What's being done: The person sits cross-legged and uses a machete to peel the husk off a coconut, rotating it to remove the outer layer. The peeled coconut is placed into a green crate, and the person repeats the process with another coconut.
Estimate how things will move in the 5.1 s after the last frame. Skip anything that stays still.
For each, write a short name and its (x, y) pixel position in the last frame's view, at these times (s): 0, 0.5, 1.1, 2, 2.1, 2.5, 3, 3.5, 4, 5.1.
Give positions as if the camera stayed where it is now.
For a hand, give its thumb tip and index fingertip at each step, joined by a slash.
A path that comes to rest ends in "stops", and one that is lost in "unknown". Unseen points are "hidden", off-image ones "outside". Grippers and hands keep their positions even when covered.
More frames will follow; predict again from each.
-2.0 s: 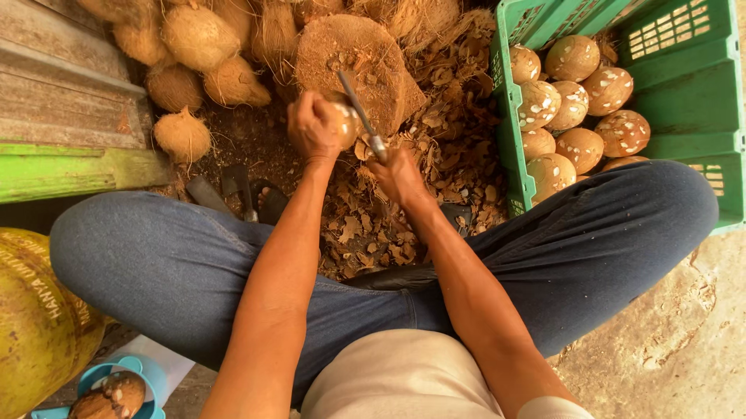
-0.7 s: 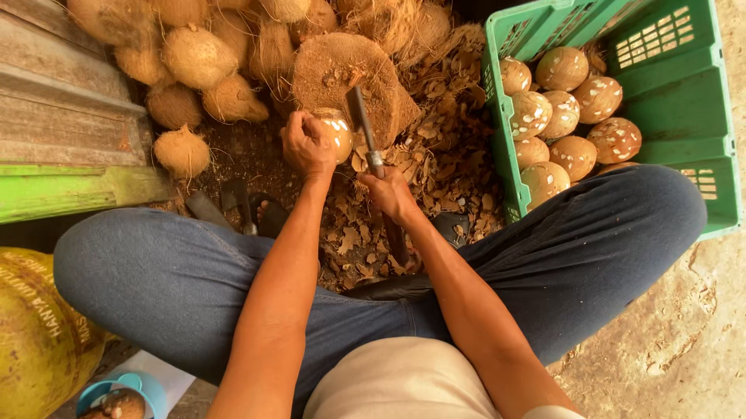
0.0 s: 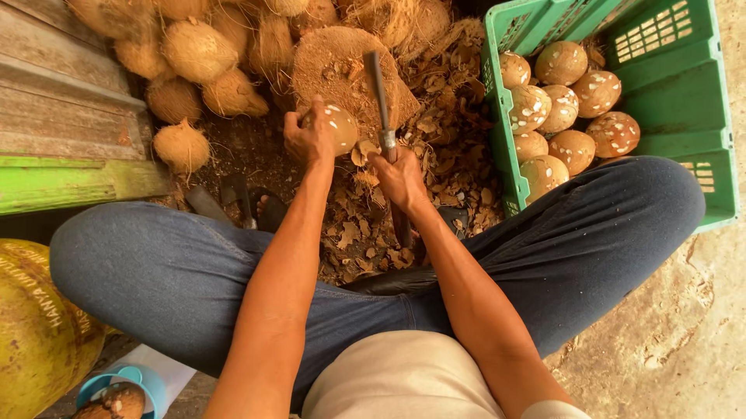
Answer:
machete with dark wooden handle: (388, 140) (376, 152) (393, 133) (377, 150) (384, 145) (368, 147) (369, 143) (385, 125) (379, 141) (370, 155)
right hand: (373, 158)/(379, 170) (367, 174)/(377, 181) (374, 155)/(380, 168) (365, 167)/(372, 166) (369, 156)/(377, 158) (360, 155)/(364, 167) (359, 155)/(363, 169) (370, 149)/(376, 165) (373, 162)/(376, 170) (359, 173)/(367, 179)

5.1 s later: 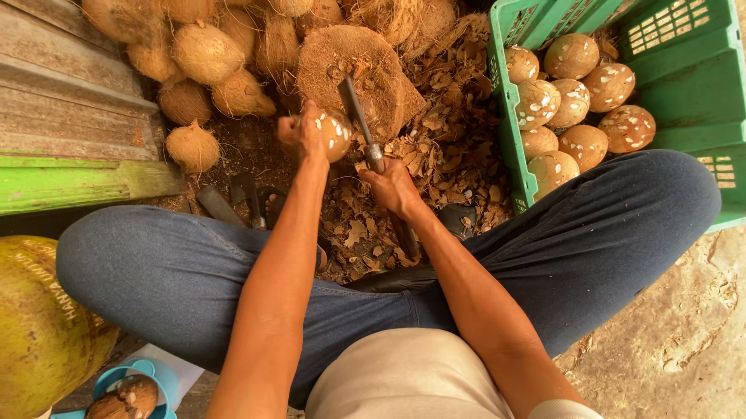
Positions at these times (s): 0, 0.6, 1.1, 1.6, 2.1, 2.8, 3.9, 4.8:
brown coconut with white nicks: (326, 135) (333, 128) (334, 133) (335, 130) (327, 131) (338, 127) (340, 127) (341, 119)
machete with dark wooden handle: (375, 155) (374, 152) (378, 155) (384, 155) (378, 154) (390, 141) (382, 147) (385, 140)
left hand: (309, 99)/(307, 120) (308, 98)/(320, 109) (316, 97)/(318, 111) (316, 103)/(325, 110) (324, 97)/(319, 111) (327, 94)/(331, 108) (328, 99)/(332, 109) (329, 94)/(331, 100)
right hand: (364, 172)/(372, 178) (368, 161)/(375, 174) (371, 165)/(375, 174) (374, 166)/(378, 175) (369, 166)/(377, 175) (377, 156)/(382, 170) (373, 161)/(375, 176) (371, 153)/(377, 167)

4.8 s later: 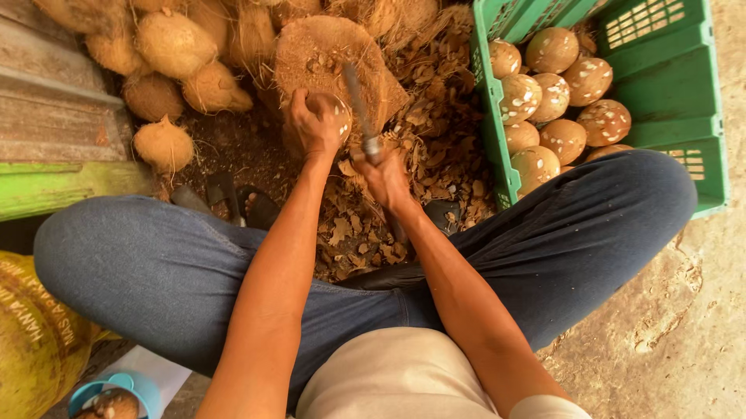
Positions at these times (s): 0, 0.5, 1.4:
machete with dark wooden handle: (371, 143) (383, 117) (380, 126)
left hand: (313, 97)/(314, 102) (314, 80)/(313, 96) (309, 87)/(314, 96)
right hand: (356, 156)/(364, 170) (368, 136)/(377, 153) (367, 140)/(374, 155)

